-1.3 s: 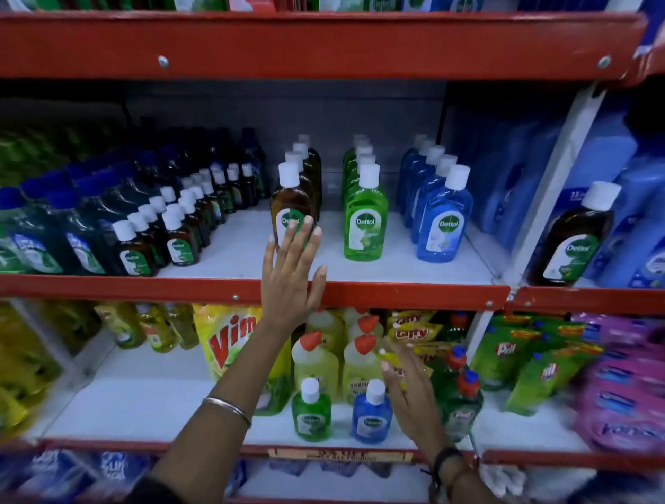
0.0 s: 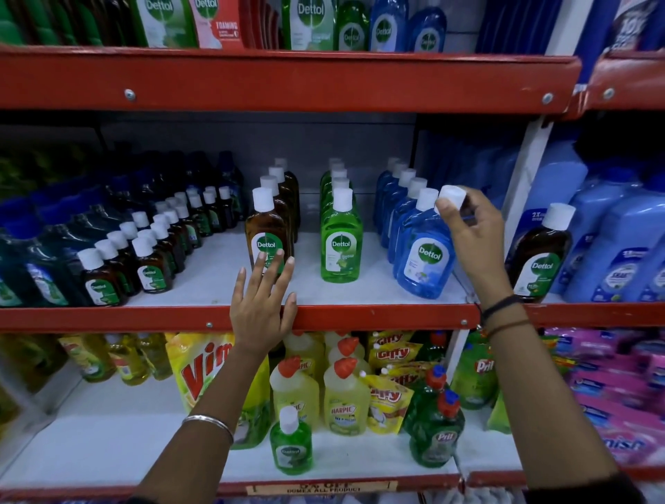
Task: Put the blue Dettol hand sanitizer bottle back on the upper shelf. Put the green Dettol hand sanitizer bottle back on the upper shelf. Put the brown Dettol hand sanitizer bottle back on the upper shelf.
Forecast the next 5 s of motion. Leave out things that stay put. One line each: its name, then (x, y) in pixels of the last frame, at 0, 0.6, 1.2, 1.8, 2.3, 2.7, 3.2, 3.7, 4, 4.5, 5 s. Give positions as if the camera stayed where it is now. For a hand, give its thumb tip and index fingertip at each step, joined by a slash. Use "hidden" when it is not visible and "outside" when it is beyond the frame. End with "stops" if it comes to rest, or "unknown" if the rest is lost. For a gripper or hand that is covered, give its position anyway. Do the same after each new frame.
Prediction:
green Dettol bottle: (291, 445) (291, 445) (291, 445) (295, 425) (334, 287) (341, 252) stops
brown Dettol bottle: (540, 259) (540, 259) (540, 259) (540, 259) (540, 259) (540, 259) (540, 259) (540, 259) (537, 260) (552, 247) (346, 254)
left hand: (290, 288)/(287, 255) (290, 287)/(286, 255) (268, 288)/(262, 254) (273, 286)/(268, 252) (273, 286)/(269, 253) (273, 286)/(269, 253) (272, 287)/(267, 254) (271, 287)/(265, 254) (272, 287)/(264, 256) (273, 289)/(265, 257) (221, 286)/(213, 254)
right hand: (441, 199)/(442, 193) (424, 221)/(433, 208) (291, 393)/(292, 371) (288, 410)/(298, 402) (342, 243)/(340, 234) (341, 215)/(342, 201) (340, 224)/(350, 208) (546, 200)/(579, 185) (539, 218)/(577, 194) (542, 206)/(576, 193) (343, 188)/(373, 171)

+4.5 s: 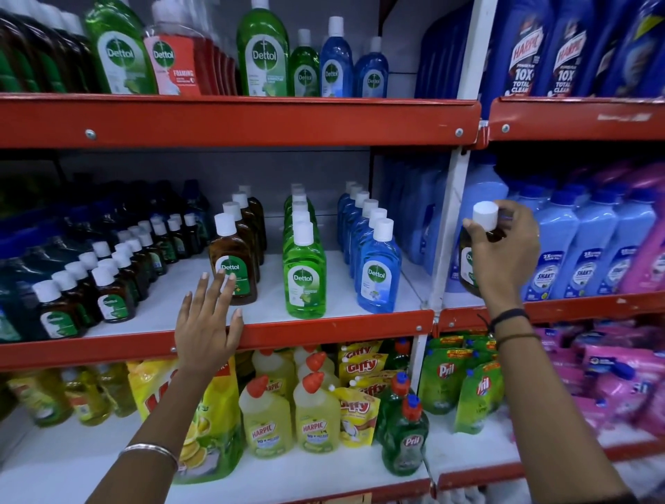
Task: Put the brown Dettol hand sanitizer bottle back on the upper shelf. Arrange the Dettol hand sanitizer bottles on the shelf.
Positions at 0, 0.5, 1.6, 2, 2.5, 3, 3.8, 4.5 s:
brown Dettol bottle: (478, 255) (301, 269) (229, 280) (224, 281) stops
left hand: (238, 309)/(229, 279) (185, 310)/(177, 280) (194, 288)/(206, 262) (177, 295)/(196, 264) (242, 287)/(258, 260) (256, 268)/(281, 251) (356, 248)/(362, 239) (359, 257)/(366, 243)
right hand: (468, 220)/(493, 208) (292, 212)/(317, 196) (229, 283)/(248, 259) (234, 279)/(241, 260) (311, 283)/(327, 260) (339, 264)/(323, 256) (412, 271)/(399, 260) (426, 260)/(402, 254)

